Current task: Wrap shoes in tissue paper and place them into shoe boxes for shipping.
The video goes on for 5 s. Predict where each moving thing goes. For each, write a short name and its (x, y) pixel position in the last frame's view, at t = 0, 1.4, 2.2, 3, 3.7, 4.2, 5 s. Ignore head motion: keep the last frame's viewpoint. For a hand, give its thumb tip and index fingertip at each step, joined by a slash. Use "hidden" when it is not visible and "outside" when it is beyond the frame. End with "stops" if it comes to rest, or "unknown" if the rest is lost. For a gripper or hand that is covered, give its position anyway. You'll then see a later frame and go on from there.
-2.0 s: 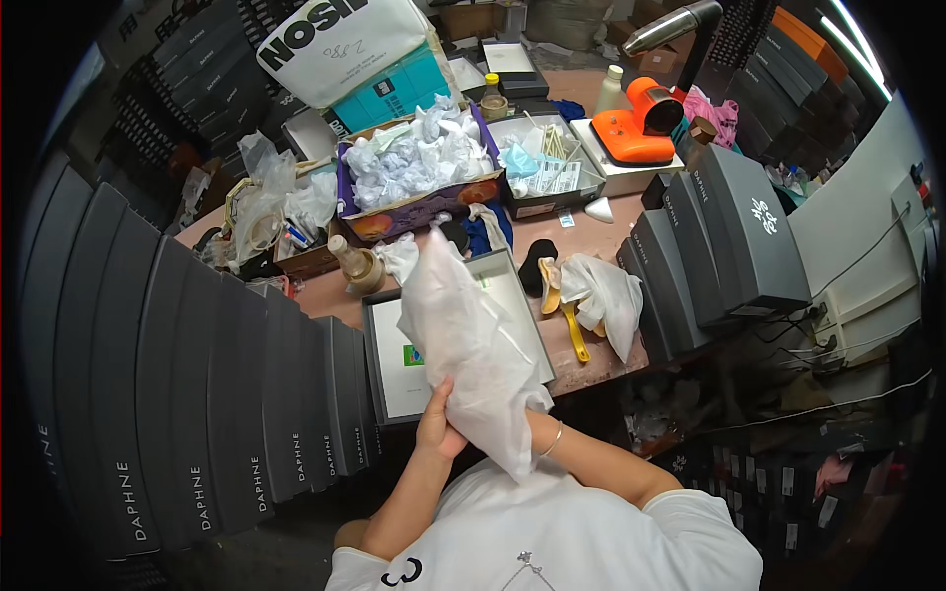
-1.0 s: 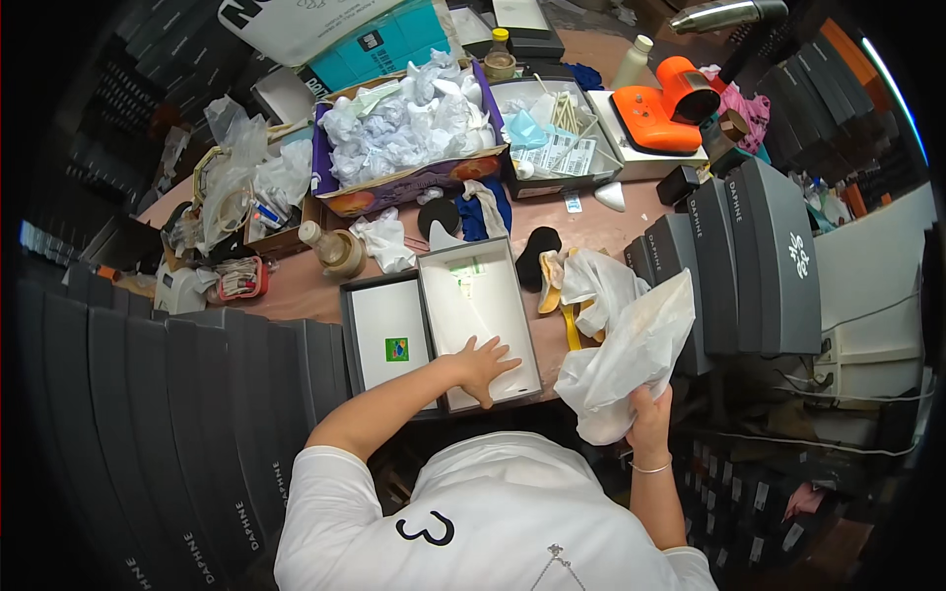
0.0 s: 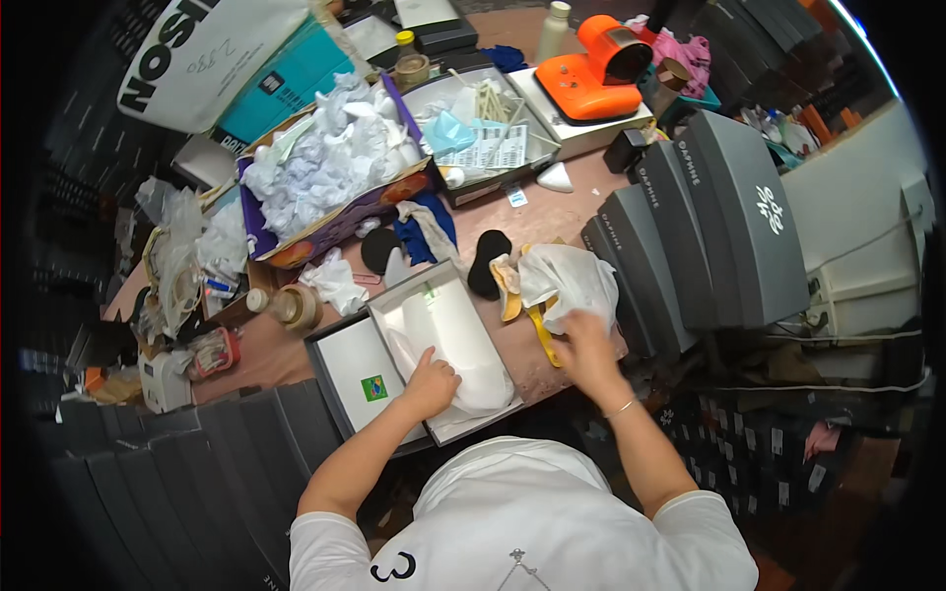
shoe wrapped in white tissue bag: (571, 287) (458, 363) hidden hidden hidden hidden hidden
grey Daphne shoe box: (414, 362) (413, 377) (437, 361) (640, 483) hidden hidden hidden
left hand: (444, 392)/(451, 384) (419, 421)/(412, 421) (391, 390)/(398, 387) (567, 471)/(565, 452) (556, 521)/(549, 502) (473, 547)/(457, 529) (343, 530)/(366, 487)
right hand: (555, 345)/(560, 321) (526, 407)/(522, 381) (462, 367)/(477, 340) (645, 507)/(641, 502) (661, 428)/(660, 401) unknown

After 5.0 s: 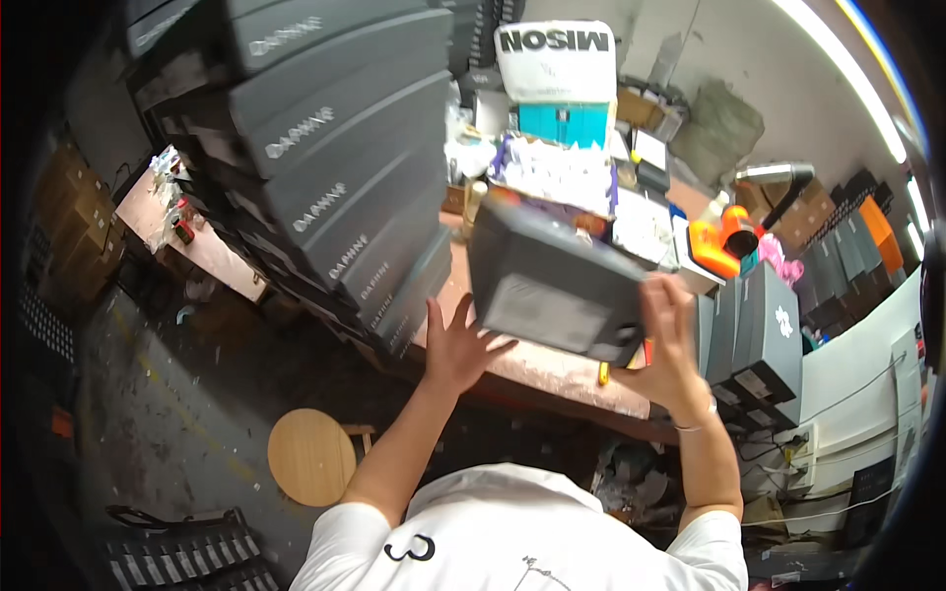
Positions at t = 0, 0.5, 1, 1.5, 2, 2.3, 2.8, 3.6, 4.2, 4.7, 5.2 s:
grey shoe box with white logo: (562, 284) (543, 327) (553, 329) (520, 308) stops
silver high-heeled shoe: hidden hidden hidden (569, 310) (569, 309) (597, 295) (551, 299) (539, 306) (468, 276) stops
silver high-heeled shoe: hidden hidden hidden hidden hidden hidden hidden hidden (528, 323) (489, 268) (550, 278)
white tissue bags: hidden hidden hidden (547, 307) (541, 338) (573, 291) (573, 291) (573, 291) (551, 324) (540, 323) (573, 283)
left hand: (441, 295)/(490, 287) (490, 325)/(505, 328) (516, 333)/(509, 344) (476, 316)/(468, 274) (523, 376)/(518, 365) (517, 264)/(524, 276) (523, 278)/(548, 302) (517, 288)/(548, 321) (525, 326)/(510, 322) (486, 267)/(489, 274) (537, 267)/(559, 289)
right hand: (619, 358)/(643, 280) (576, 397)/(577, 347) (584, 344)/(588, 351) (505, 376)/(504, 340) (567, 318)/(565, 300) (592, 306)/(583, 298) (552, 300)/(568, 297) (534, 304)/(552, 281) (528, 353)/(534, 356) (537, 353)/(534, 348) (543, 376)/(550, 378)

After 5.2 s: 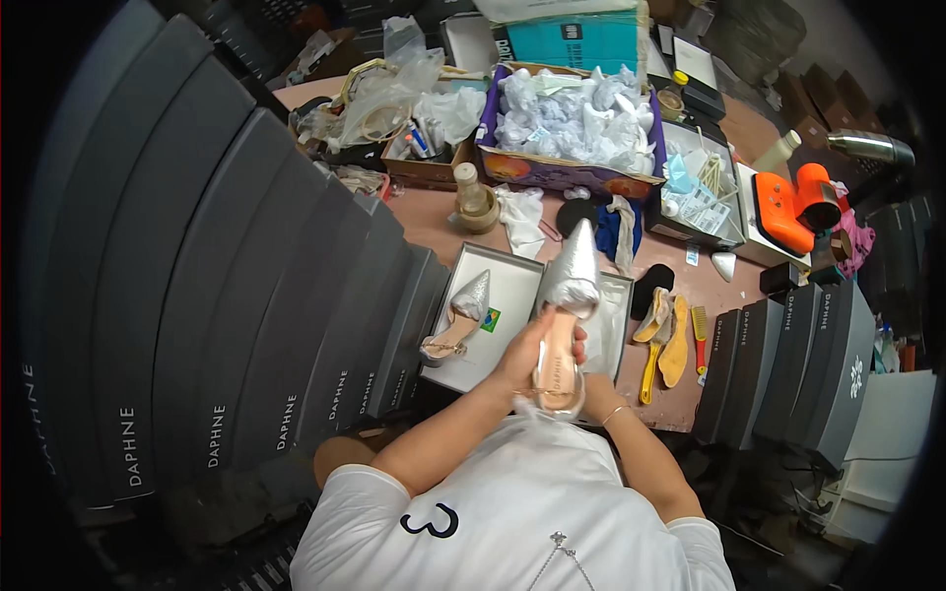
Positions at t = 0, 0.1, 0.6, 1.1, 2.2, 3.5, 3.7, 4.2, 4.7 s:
silver high-heeled shoe: (566, 318) (557, 333) (553, 372) (548, 369) (468, 339) (495, 396) (495, 395) (464, 374) (479, 367)
white tissue bags: (603, 332) (603, 332) (603, 332) (603, 332) (641, 331) (537, 419) (538, 419) (487, 402) (549, 367)
white paper stuffing wad: (573, 301) (573, 301) (557, 350) (556, 349) hidden (602, 291) stops
left hand: (548, 305)/(579, 329) (536, 325)/(567, 338) (525, 351)/(560, 367) (518, 346)/(557, 363) (435, 327)/(476, 330) (487, 407)/(499, 394) (490, 402)/(501, 389) (456, 412)/(457, 395) (484, 382)/(486, 363)
right hand: (572, 393)/(581, 391) (583, 381)/(586, 373) (569, 373)/(575, 360) (558, 368)/(561, 359) (651, 336)/(654, 315) (576, 369)/(582, 360) (642, 394)/(651, 375) (536, 370)/(535, 346) (583, 410)/(570, 381)

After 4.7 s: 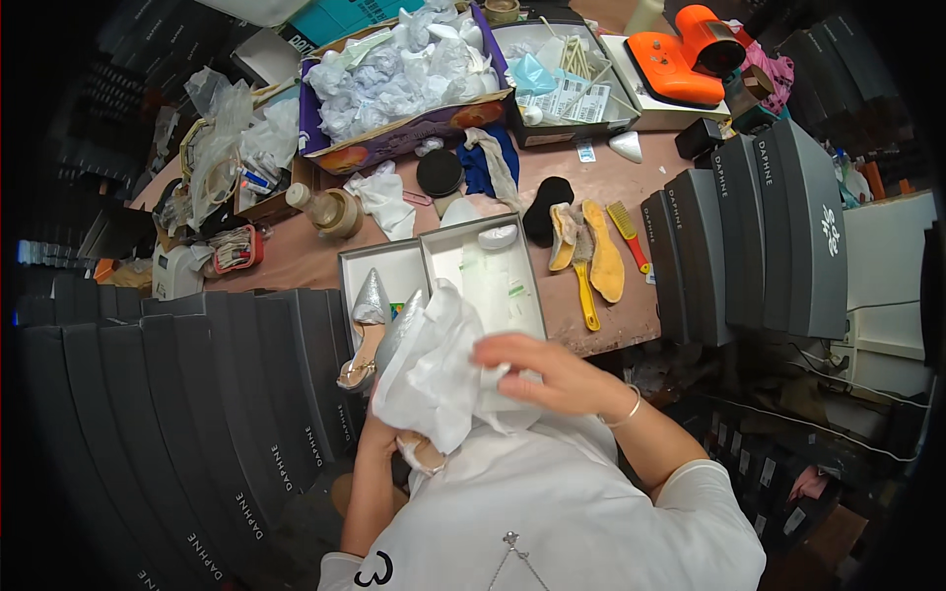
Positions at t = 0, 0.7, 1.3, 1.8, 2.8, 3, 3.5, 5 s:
silver high-heeled shoe: (402, 369) (466, 346) (473, 342) (455, 337) (455, 333) (464, 331) (478, 336) (487, 308)
white tissue bags: (436, 369) (489, 273) stops
white paper stuffing wad: (497, 236) (497, 236) (497, 236) (497, 236) (463, 342) (455, 323) hidden hidden
white toe insert: hidden hidden (465, 321) (479, 334) (516, 185) stops
left hand: (410, 385)/(410, 361) (421, 341)/(464, 330) (439, 341)/(469, 334) (429, 338)/(458, 332) (434, 333)/(465, 318) (433, 333)/(466, 320) (445, 334)/(498, 332) (460, 360)/(457, 349)
right hand: (502, 394)/(480, 363) (459, 341)/(460, 326) (472, 340)/(469, 326) (499, 328)/(490, 315) (469, 346)/(461, 319) (463, 347)/(452, 320) (464, 328)/(452, 262) (513, 330)/(503, 319)

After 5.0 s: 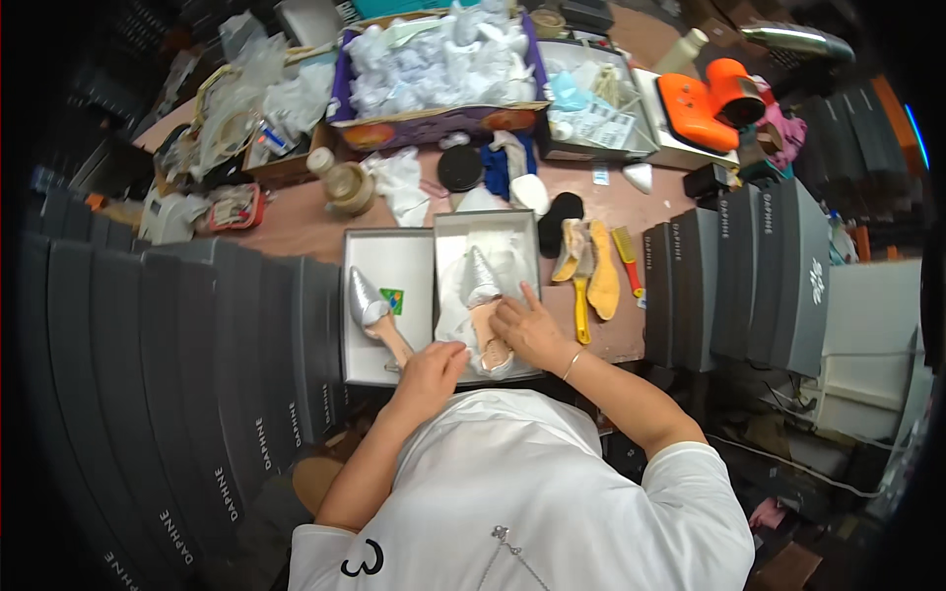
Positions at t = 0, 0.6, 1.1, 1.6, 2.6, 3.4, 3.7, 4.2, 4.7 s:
pink thread snips: (433, 189) (433, 189) (425, 189) (447, 194) (510, 344) (498, 338) (496, 334) (501, 345) (523, 268)
left hand: (457, 355)/(453, 343) (465, 359)/(461, 343) (473, 370)/(473, 359) (468, 362)/(474, 358) (477, 326)/(483, 329) (477, 330)/(483, 332) (475, 331)/(483, 331) (473, 326)/(480, 329) (467, 298)/(470, 301)
right hand: (508, 332)/(499, 320) (562, 268)/(559, 256) (433, 220)/(414, 186) (455, 195)/(452, 193) (520, 358)/(519, 337) (508, 353)/(509, 326) (505, 348)/(506, 324) (504, 358)/(511, 338) (520, 282)/(526, 264)

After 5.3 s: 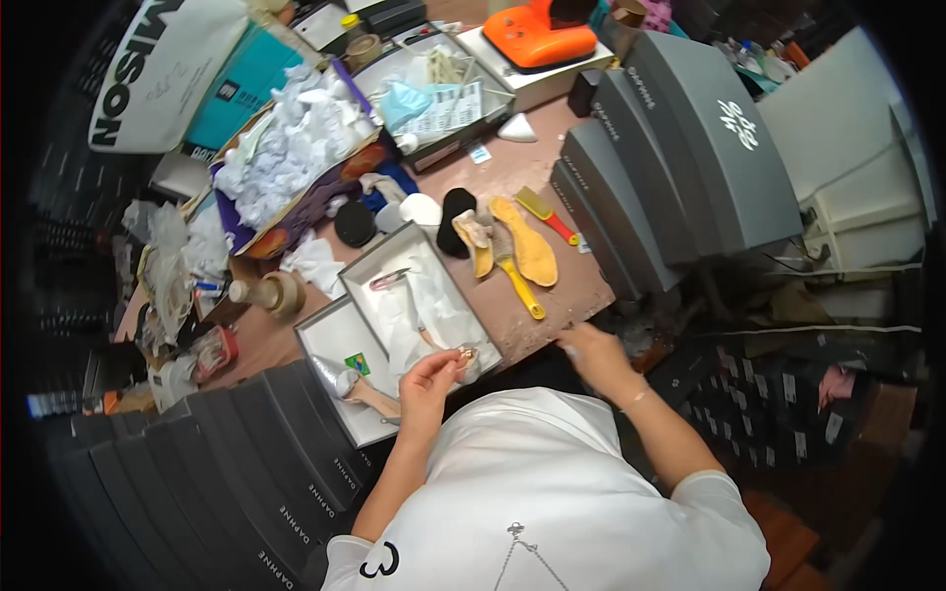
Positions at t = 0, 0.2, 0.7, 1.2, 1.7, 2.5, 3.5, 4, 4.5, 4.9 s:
silver high-heeled shoe: (355, 387) (355, 387) (359, 382) (327, 373) (335, 372) (344, 370) (352, 354) (342, 366) (360, 362) (372, 378)
silver high-heeled shoe: (433, 328) (433, 328) (430, 329) (419, 363) (427, 312) (421, 266) (375, 320) (375, 320) (375, 320) hidden
white tissue bags: (421, 322) (421, 322) (421, 322) (421, 322) (424, 339) (431, 348) (410, 342) stops
black shoe polishing sponge: (455, 220) (455, 220) (455, 220) (455, 220) (455, 220) (455, 220) (458, 205) (328, 236) (349, 375) (378, 325)
left hand: (443, 361)/(449, 355) (366, 384)/(370, 370) (373, 402)/(374, 386) (354, 380)/(353, 362) (356, 374)/(360, 361) (342, 371)/(359, 354) (356, 351)/(374, 344) (353, 363)/(363, 349) (391, 379)/(388, 369) (406, 392)/(401, 380)
right hand: (572, 353)/(568, 340) (578, 350)/(574, 320) (451, 344)/(434, 341) (448, 366)/(437, 359) (440, 332)/(415, 328) (431, 306)/(411, 298) (476, 215)/(451, 184) (350, 235)/(330, 231) (390, 376)/(348, 383) (386, 327)/(355, 282)

